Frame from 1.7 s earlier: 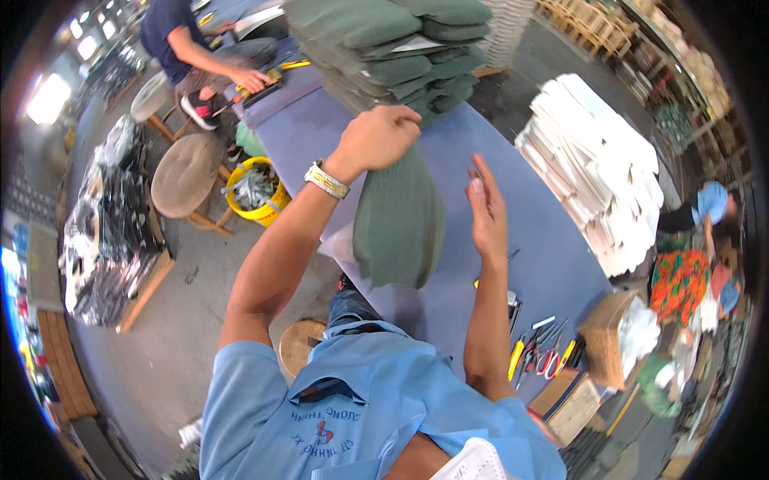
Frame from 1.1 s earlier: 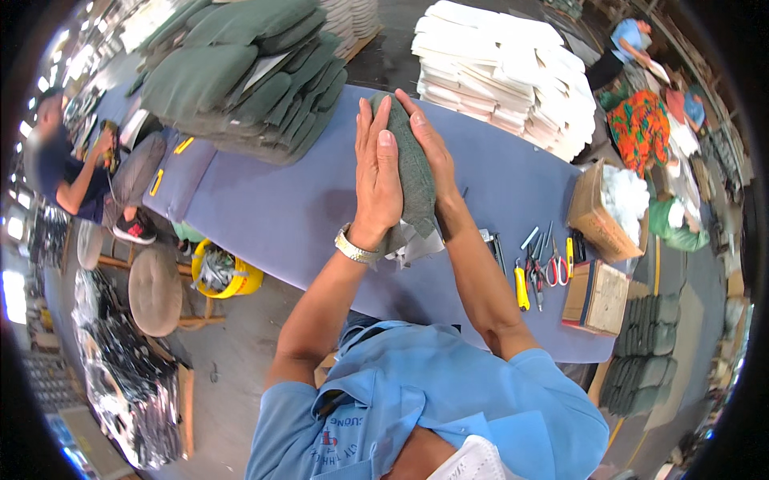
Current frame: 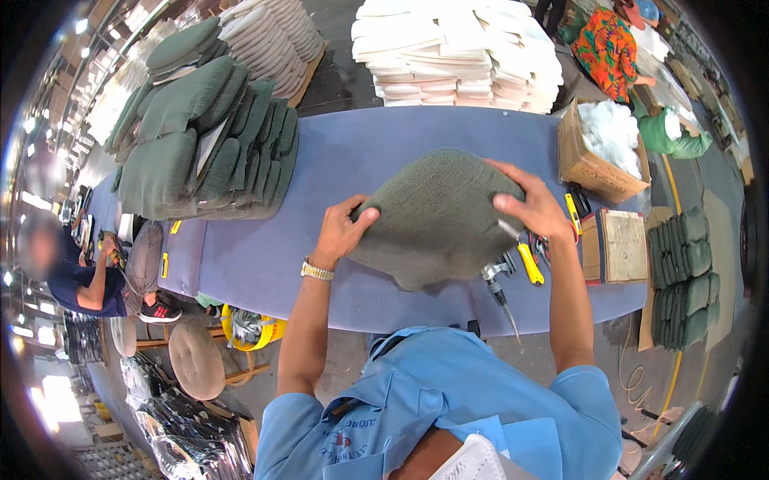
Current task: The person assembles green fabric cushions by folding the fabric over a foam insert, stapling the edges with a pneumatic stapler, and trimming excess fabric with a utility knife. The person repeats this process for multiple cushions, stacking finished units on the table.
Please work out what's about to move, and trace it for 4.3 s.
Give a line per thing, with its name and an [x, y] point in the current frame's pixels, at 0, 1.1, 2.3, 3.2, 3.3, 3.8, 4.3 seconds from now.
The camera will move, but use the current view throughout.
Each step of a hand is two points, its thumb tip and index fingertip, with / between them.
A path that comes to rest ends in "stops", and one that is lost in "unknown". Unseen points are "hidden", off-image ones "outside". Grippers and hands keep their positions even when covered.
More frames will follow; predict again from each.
green fabric cushion: [435, 218] [306, 248] [302, 207] [349, 238] [355, 235] [361, 243] [344, 243]
left hand: [379, 211]/[371, 202] [249, 187]/[260, 197] outside/[370, 417] [330, 281]/[319, 286] [325, 266]/[320, 267] [330, 238]/[337, 253] [341, 196]/[341, 179]
right hand: [492, 213]/[486, 166] [330, 233]/[322, 222] [348, 238]/[363, 245] [373, 213]/[368, 208] [384, 203]/[382, 199] [388, 171]/[398, 181] [372, 169]/[373, 186]

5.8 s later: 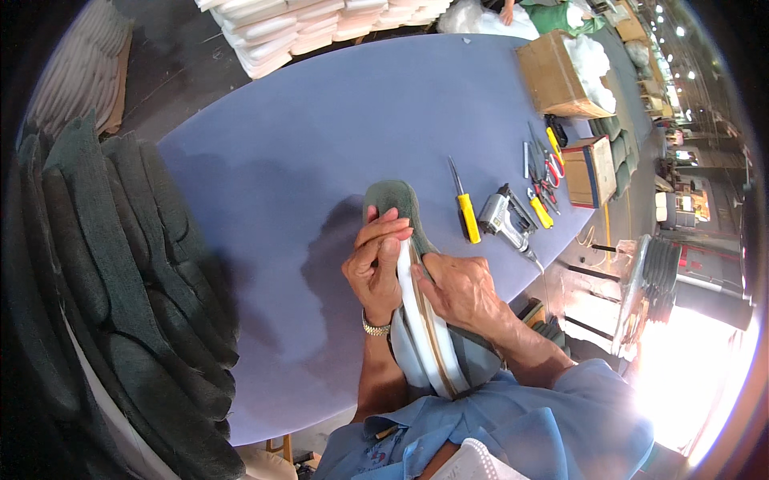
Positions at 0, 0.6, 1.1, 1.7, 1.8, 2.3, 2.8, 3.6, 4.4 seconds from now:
green fabric cushion: [418, 310] [390, 294] [398, 275] [440, 267] [438, 265] [421, 299] [432, 277] [431, 257] [425, 260]
silver pneumatic stapler: [507, 220] [507, 220] [507, 220] [507, 220] [507, 220] [507, 220] [507, 220] [523, 199] [486, 223]
left hand: [390, 235]/[406, 230] [324, 176]/[361, 185] [362, 175]/[392, 198] [429, 184]/[425, 172] [424, 184]/[426, 167] [408, 205]/[414, 168] [428, 200]/[420, 163] [426, 215]/[416, 164] [427, 217]/[411, 158]
right hand: [412, 276]/[432, 279] [403, 288]/[431, 295] [403, 277]/[422, 286] [439, 214]/[452, 229] [434, 224]/[451, 238] [412, 273]/[419, 268] [433, 259]/[455, 263] [513, 221]/[511, 178] [495, 269]/[450, 184]

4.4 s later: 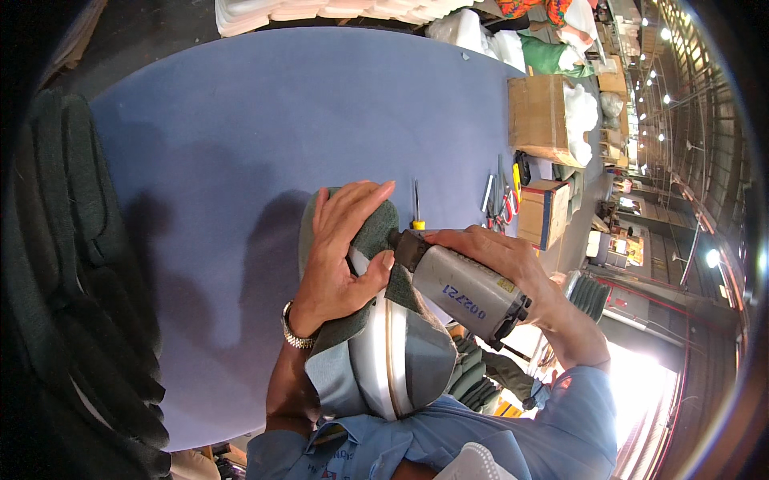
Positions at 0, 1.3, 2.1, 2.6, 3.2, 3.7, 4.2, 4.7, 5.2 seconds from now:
green fabric cushion: [382, 310] [372, 315] [354, 332] [354, 328] [362, 323] [369, 333] [371, 332] [341, 329] [342, 347]
silver pneumatic stapler: [464, 288] [459, 283] [427, 295] [447, 289] [438, 281] [429, 271] [417, 263] [421, 275] [437, 245]
left hand: [390, 258]/[388, 187] [385, 261]/[381, 187] [377, 178]/[382, 215] [370, 179]/[380, 219] [376, 172]/[391, 206] [382, 158]/[402, 139] [371, 147]/[391, 128] [328, 141]/[361, 135] [328, 136]/[354, 123]
right hand: [460, 334]/[429, 232] [451, 339]/[423, 230] [423, 339]/[399, 238] [426, 322]/[416, 231] [426, 316]/[406, 224] [428, 313]/[402, 223] [413, 299]/[390, 221] [418, 298]/[420, 238] [428, 265]/[438, 240]

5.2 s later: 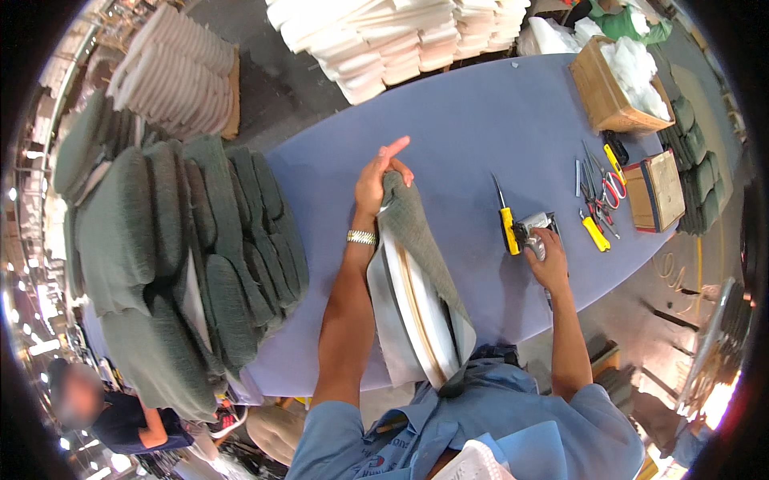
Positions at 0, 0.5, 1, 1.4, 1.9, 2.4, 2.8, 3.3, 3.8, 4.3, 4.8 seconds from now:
green fabric cushion: [415, 282] [437, 338] [401, 378] [441, 341] [420, 334] [403, 358] [411, 359] [495, 336] [514, 338] [517, 349] [504, 354]
silver pneumatic stapler: [536, 233] [543, 250] stops
left hand: [379, 147]/[406, 140] [420, 299]/[437, 209] [401, 391]/[356, 347] [445, 412]/[407, 380] [384, 434]/[342, 403] [399, 432]/[347, 414] [409, 455]/[369, 446] [409, 357]/[419, 346] [495, 380]/[475, 342] [469, 358]/[463, 329] [459, 349]/[464, 320]
right hand: [528, 251]/[535, 227] [426, 160]/[406, 205] [357, 273]/[368, 291] [474, 192]/[430, 232] [459, 234]/[447, 222] [446, 255]/[432, 262] [460, 249]/[445, 257] [634, 315]/[584, 287] [521, 216]/[472, 204] [550, 313]/[541, 305] [515, 324]/[498, 335]

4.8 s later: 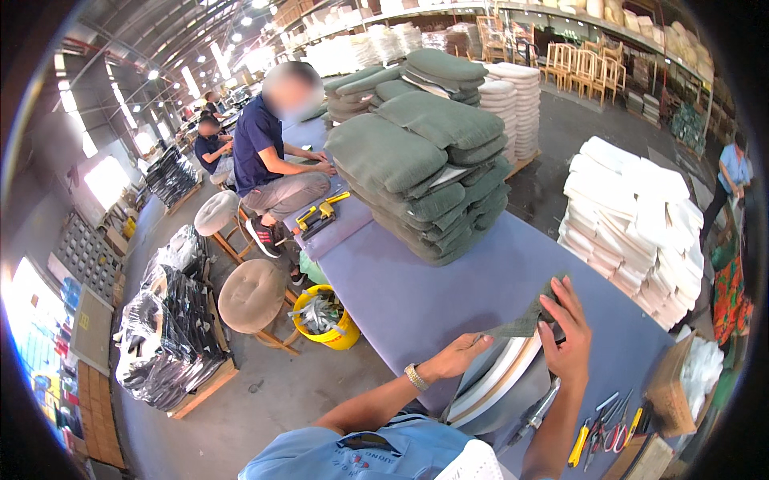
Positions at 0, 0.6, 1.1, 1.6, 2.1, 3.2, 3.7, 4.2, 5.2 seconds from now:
green fabric cushion: [505, 366] [513, 363] [522, 365] [497, 356] [501, 367] [536, 319] [533, 328] [536, 319] [551, 329]
left hand: [490, 338]/[500, 343] [505, 343]/[511, 341] [478, 385]/[459, 395] [474, 349]/[456, 368] [537, 309]/[530, 309] [534, 299]/[537, 320] [533, 280]/[547, 298] [554, 283]/[566, 294] [562, 325]/[574, 302]
right hand: [544, 328]/[543, 304] [559, 318]/[561, 309] [584, 313]/[585, 307] [552, 285]/[551, 287] [556, 292]/[555, 293] [556, 310]/[550, 319] [562, 313]/[555, 320] [562, 311]/[555, 315] [540, 415]/[566, 404]

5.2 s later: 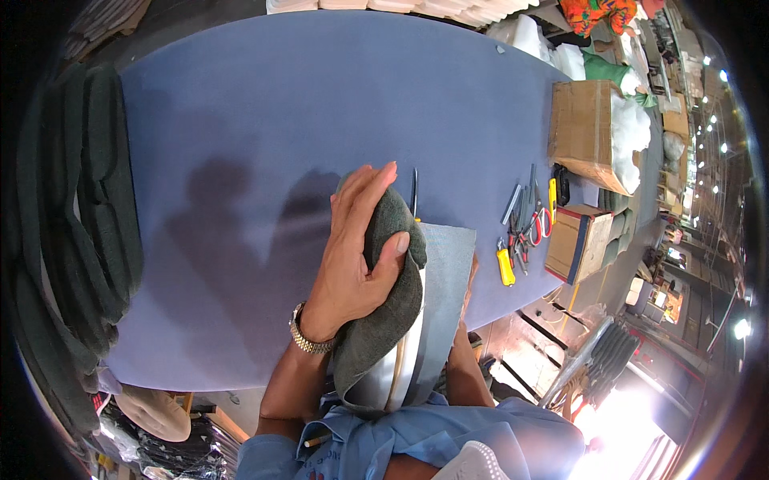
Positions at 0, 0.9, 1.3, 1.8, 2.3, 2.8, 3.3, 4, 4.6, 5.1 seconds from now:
green fabric cushion: [394, 294] [384, 301] [384, 298] [374, 300] [381, 299] [385, 299] [381, 292] [336, 313] [467, 473] outside
silver pneumatic stapler: hidden [490, 284] [483, 277] [482, 253] [454, 247] [444, 244] [434, 237] [444, 270] [465, 352] [465, 352]
left hand: [401, 240]/[392, 170] [409, 246]/[399, 167] [406, 249]/[400, 164] [406, 236]/[405, 162] [397, 135]/[401, 171] [394, 139]/[397, 158] [376, 126]/[387, 157] [316, 198]/[280, 183] [453, 466]/outside outside
right hand: [436, 271]/[460, 243] [480, 359]/[460, 220] [482, 339]/[443, 217] [474, 299]/[438, 198] [462, 278]/[411, 189] [458, 275]/[408, 186] [448, 241]/[402, 177] [440, 277]/[454, 253] outside/[622, 467] outside

